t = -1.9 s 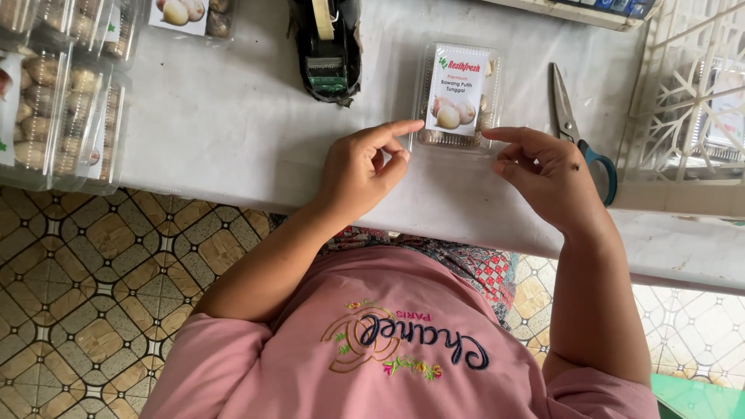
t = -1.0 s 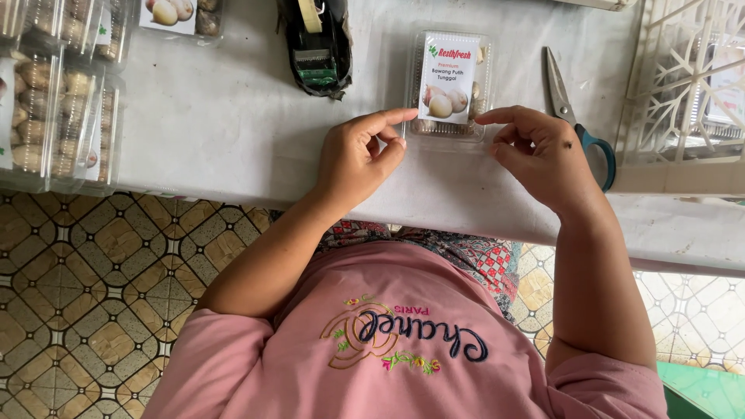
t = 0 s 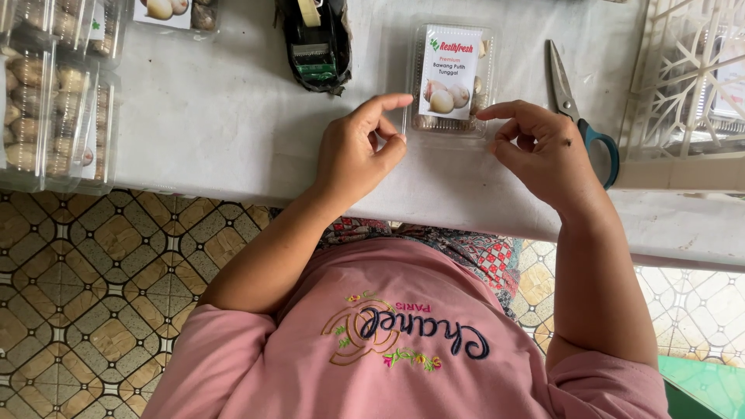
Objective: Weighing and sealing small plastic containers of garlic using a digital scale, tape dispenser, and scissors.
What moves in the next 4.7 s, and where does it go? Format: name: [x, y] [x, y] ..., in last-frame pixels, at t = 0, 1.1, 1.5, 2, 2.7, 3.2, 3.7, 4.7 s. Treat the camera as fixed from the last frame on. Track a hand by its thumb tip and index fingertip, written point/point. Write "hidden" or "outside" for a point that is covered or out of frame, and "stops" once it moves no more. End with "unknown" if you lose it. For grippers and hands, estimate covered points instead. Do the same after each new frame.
clear plastic garlic container with label: [451, 79] [454, 81] [453, 82] [451, 79] [458, 80] [445, 77] [444, 72] [421, 89]
left hand: [397, 140]/[408, 103] [453, 141]/[482, 94] [449, 147]/[480, 93] [434, 130]/[479, 92] [428, 133]/[477, 104] [407, 145]/[453, 94] [413, 148]/[410, 157] [412, 155]/[415, 166]
right hand: [504, 147]/[482, 120] [497, 145]/[481, 120] [497, 132]/[495, 108] [508, 119]/[512, 106] [470, 152]/[480, 157] [493, 143]/[489, 141] [491, 142]/[481, 152] [502, 108]/[481, 120]

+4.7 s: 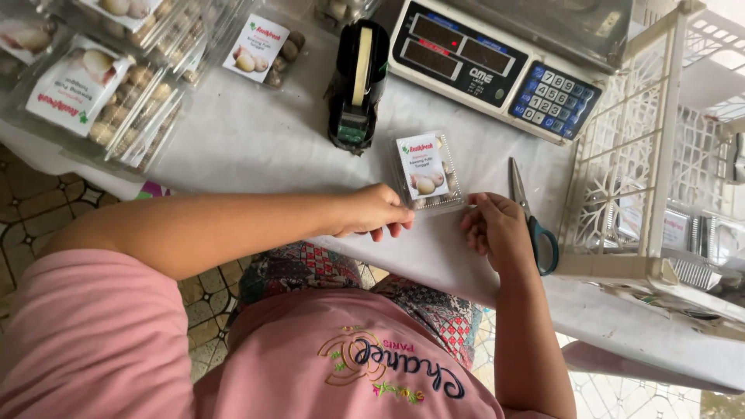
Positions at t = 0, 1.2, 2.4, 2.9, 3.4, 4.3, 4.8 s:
clear plastic garlic container with label: [426, 169] [449, 180] [449, 170] stops
strip of clear tape: hidden hidden [359, 121] [351, 168] [357, 169] [391, 196] [414, 219]
left hand: [409, 216]/[409, 227] [429, 208]/[462, 163] [350, 138]/[340, 123] [353, 136]/[341, 123] [363, 144]/[363, 140] [388, 173]/[387, 168] [404, 193]/[400, 187]
right hand: [482, 196]/[466, 202] [476, 225]/[484, 217] [359, 107]/[359, 117] [349, 188]/[346, 193] [351, 201]/[348, 200] [399, 221]/[396, 219] [430, 237]/[425, 231]

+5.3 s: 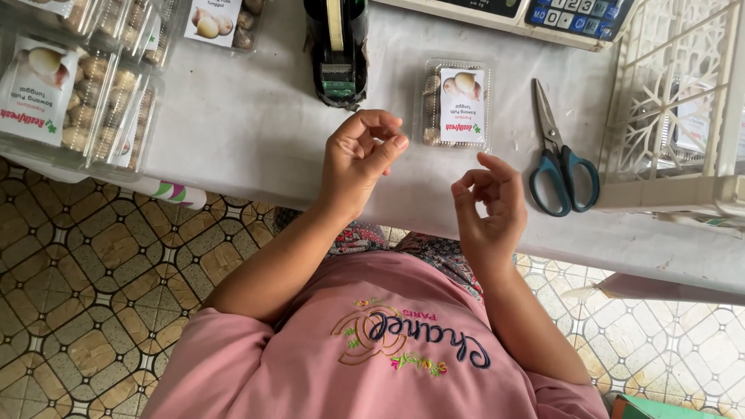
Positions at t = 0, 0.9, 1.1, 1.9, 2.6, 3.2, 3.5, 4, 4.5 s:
strip of clear tape: [431, 164] [458, 164] [456, 164] [454, 157] [453, 153] [452, 156] [451, 156] [451, 156] [461, 149]
left hand: [404, 139]/[400, 129] [417, 145]/[417, 122] [416, 146]/[415, 142] [409, 156]/[412, 117] [409, 155]/[421, 131] [410, 154]/[422, 129] [410, 155]/[422, 128] [407, 154]/[407, 113] [435, 135]/[431, 85]
right hand: [459, 183]/[478, 157] [492, 177]/[501, 188] [495, 175]/[501, 180] [497, 164]/[493, 144] [497, 160]/[495, 144] [498, 162]/[495, 143] [497, 161]/[495, 142] [495, 161]/[494, 143] [491, 157]/[500, 143]

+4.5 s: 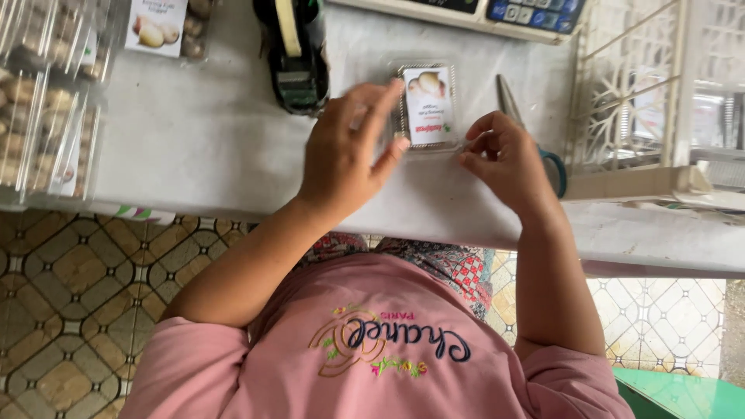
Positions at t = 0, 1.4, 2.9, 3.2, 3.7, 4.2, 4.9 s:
left hand: [406, 142]/[397, 93] [426, 146]/[466, 120] [432, 168]/[461, 126] [423, 163]/[457, 124] [430, 170]/[456, 126] [423, 169]/[454, 125] [431, 169]/[457, 120]
right hand: [463, 159]/[471, 144] [458, 154]/[460, 152] [470, 164]/[467, 150] [473, 161]/[468, 160] [457, 157]/[455, 162] [453, 157]/[455, 166] [447, 156]/[461, 167]

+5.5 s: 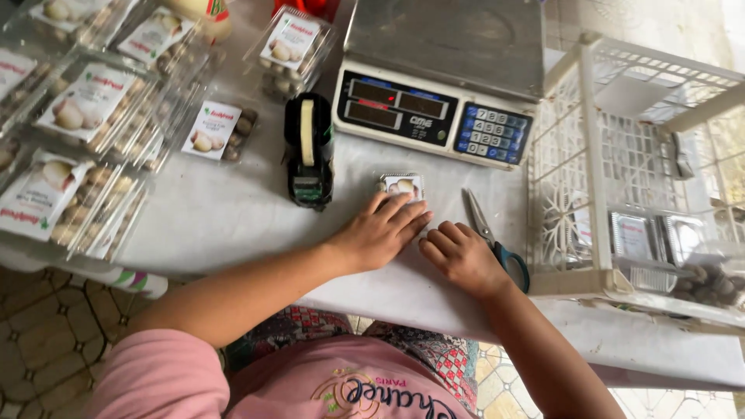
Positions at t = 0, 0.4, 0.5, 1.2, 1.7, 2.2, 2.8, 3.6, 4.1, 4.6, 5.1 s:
clear plastic garlic container with label: [402, 203] [399, 207] [399, 207] [404, 212] [404, 209] [398, 212] [390, 214] [390, 218] [390, 218] [382, 252] [347, 260]
left hand: [414, 233]/[429, 216] [355, 245]/[345, 248] [363, 263]/[363, 269] [374, 240]/[374, 249] [387, 237]/[372, 250] [382, 246]/[381, 256] [364, 240]/[359, 258] [349, 250]/[355, 249] [355, 253]/[356, 253] [370, 260]/[354, 232] [311, 274]/[317, 226]
right hand: [425, 245]/[430, 250] [423, 248]/[425, 252] [420, 249]/[420, 253] [419, 256]/[414, 257] [450, 228]/[446, 231] [422, 263]/[420, 272] [416, 261]/[415, 278] [416, 263]/[417, 277] [416, 265]/[413, 278] [408, 302]/[415, 318] [375, 235]/[358, 215]

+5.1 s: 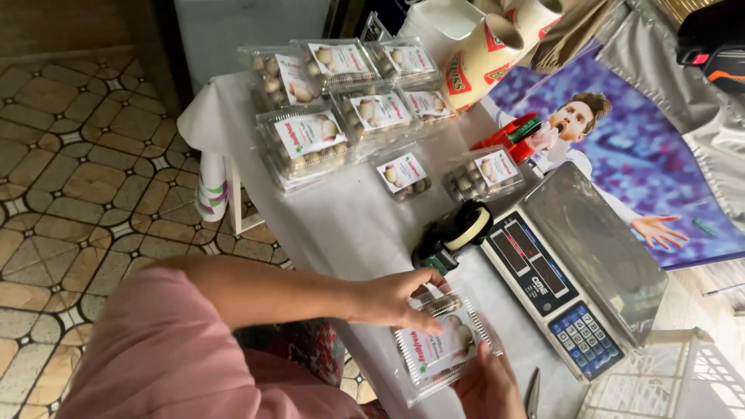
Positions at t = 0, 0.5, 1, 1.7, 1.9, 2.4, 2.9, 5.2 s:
clear plastic garlic container with label: [440, 340] [456, 130] [438, 110] [433, 110] [432, 113] [432, 113] hidden hidden
left hand: [440, 332]/[448, 299] [369, 237]/[375, 230] [368, 238]/[374, 239] [369, 236]/[374, 237] [370, 238]/[375, 237] [375, 254]/[381, 251] [356, 257]/[354, 254] [356, 247]/[356, 245]
right hand: [479, 341]/[465, 313] [486, 114]/[480, 119] [466, 93]/[463, 100] [455, 112]/[468, 109] [458, 108]/[471, 108] [631, 270]/[691, 240] outside outside

